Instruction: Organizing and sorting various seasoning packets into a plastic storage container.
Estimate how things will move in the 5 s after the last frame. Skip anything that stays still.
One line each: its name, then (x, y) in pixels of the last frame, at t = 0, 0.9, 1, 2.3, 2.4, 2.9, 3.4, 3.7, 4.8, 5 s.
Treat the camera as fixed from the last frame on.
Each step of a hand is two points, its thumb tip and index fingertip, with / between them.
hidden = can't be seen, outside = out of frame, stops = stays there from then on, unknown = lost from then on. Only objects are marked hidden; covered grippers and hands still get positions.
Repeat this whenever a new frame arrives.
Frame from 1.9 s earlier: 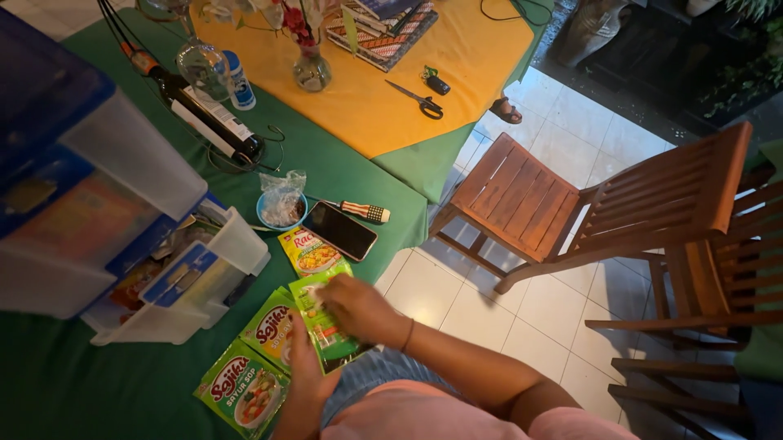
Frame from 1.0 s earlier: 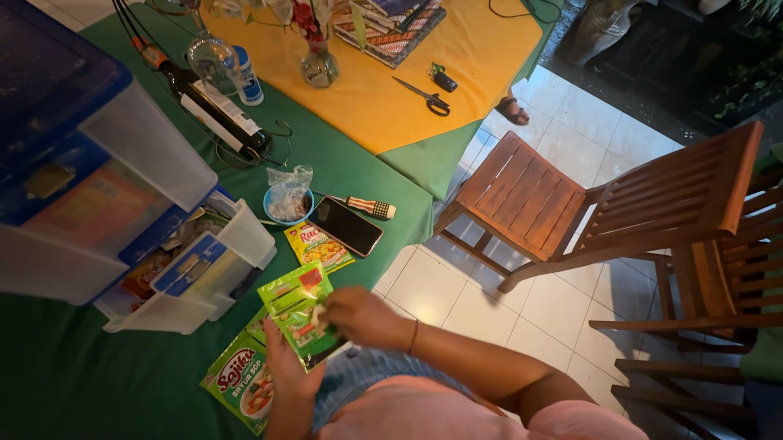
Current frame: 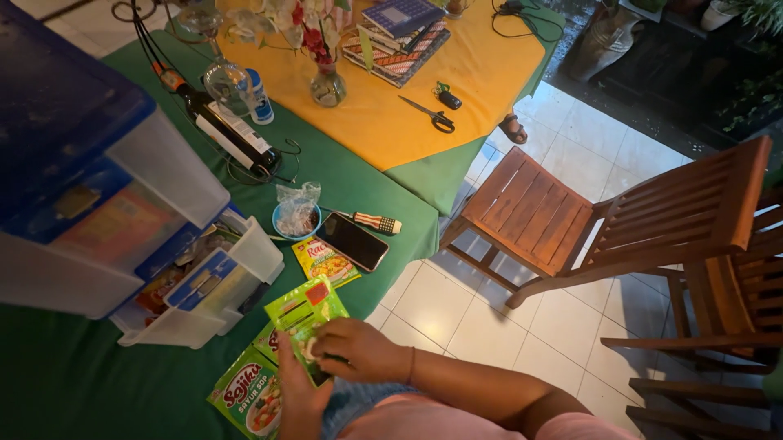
green Sajiku nasi goreng seasoning packet: (311, 328) (327, 326) (320, 322) (326, 308) (327, 311) (311, 311) (296, 323) (299, 316) (301, 319) (303, 326)
small crumpled white tissue: (313, 350) (318, 314) (304, 326) hidden hidden hidden (360, 288) (351, 297) (305, 340) (323, 329)
left hand: (283, 329)/(312, 312) (294, 328)/(321, 310) (292, 326)/(320, 310) (310, 322)/(289, 301) (310, 327)/(311, 311) (294, 321)/(314, 313) (293, 331)/(313, 317) (304, 333)/(322, 320) (290, 331)/(317, 315) (284, 338)/(313, 320)
right hand: (324, 360)/(317, 352) (324, 325)/(315, 315) (315, 339)/(304, 329) (350, 301)/(341, 290) (350, 303)/(343, 293) (340, 321)/(331, 312) (360, 292)/(356, 287) (318, 348)/(313, 346) (323, 354)/(311, 351) (334, 338)/(325, 332)

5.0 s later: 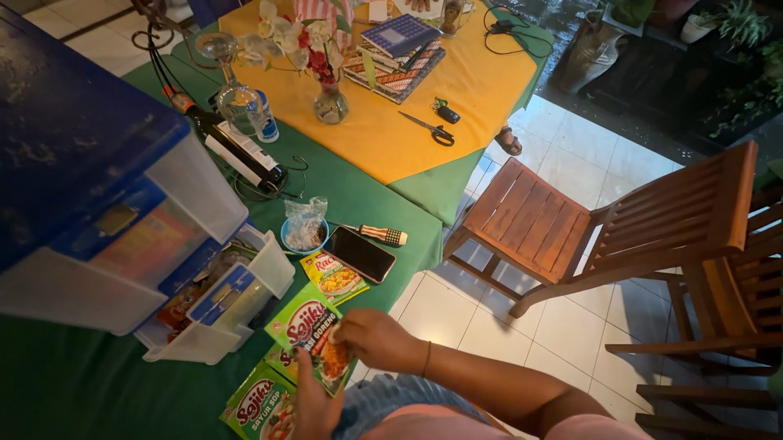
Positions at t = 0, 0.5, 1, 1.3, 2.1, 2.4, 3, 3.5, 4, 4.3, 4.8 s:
green Sajiku nasi goreng seasoning packet: (313, 335) (315, 336) (308, 333) (322, 333) (307, 337) (329, 369) (347, 364) (355, 334) (343, 337) (328, 317) (340, 339)
small crumpled white tissue: (335, 336) (340, 334) (330, 348) (329, 357) (301, 368) hidden hidden hidden (350, 307) (341, 341) (354, 318)
left hand: (296, 348)/(323, 329) (298, 348)/(323, 329) (288, 345)/(314, 323) (310, 348)/(331, 328) (289, 350)/(316, 339) (309, 367)/(343, 361) (329, 367)/(361, 360) (341, 332)/(365, 325) (323, 329)/(348, 323) (308, 323)/(338, 314) (329, 338)/(346, 335)
right hand: (346, 345)/(337, 339) (353, 347)/(339, 342) (349, 357)/(335, 356) (337, 367)/(319, 344) (314, 373)/(298, 364) (319, 371)/(304, 354) (342, 372)/(331, 362) (359, 326)/(351, 317) (357, 318)/(348, 308) (347, 343)/(337, 336) (351, 325)/(349, 317)

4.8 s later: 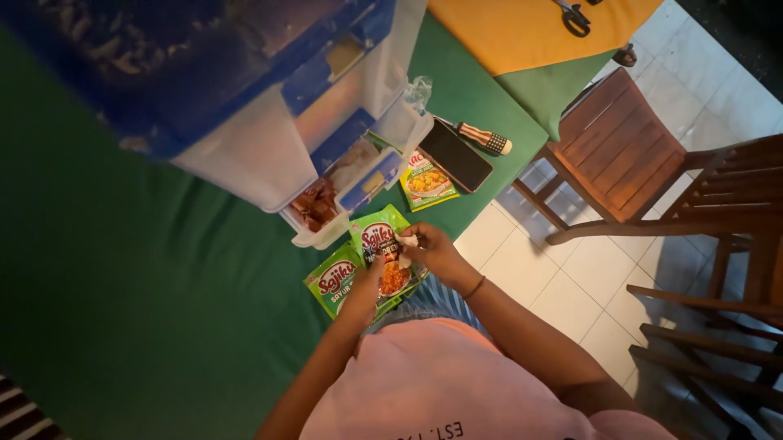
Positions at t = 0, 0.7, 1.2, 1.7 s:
green Sajiku nasi goreng seasoning packet: (387, 254) (372, 261) stops
small crumpled white tissue: (407, 240) (404, 211) hidden hidden
left hand: (378, 252)/(392, 251) (386, 286)/(375, 255) (388, 282)/(379, 257) (389, 284)/(383, 256)
right hand: (403, 246)/(402, 237) (408, 219)/(404, 204) (390, 230)/(400, 204) (397, 220)/(399, 202)

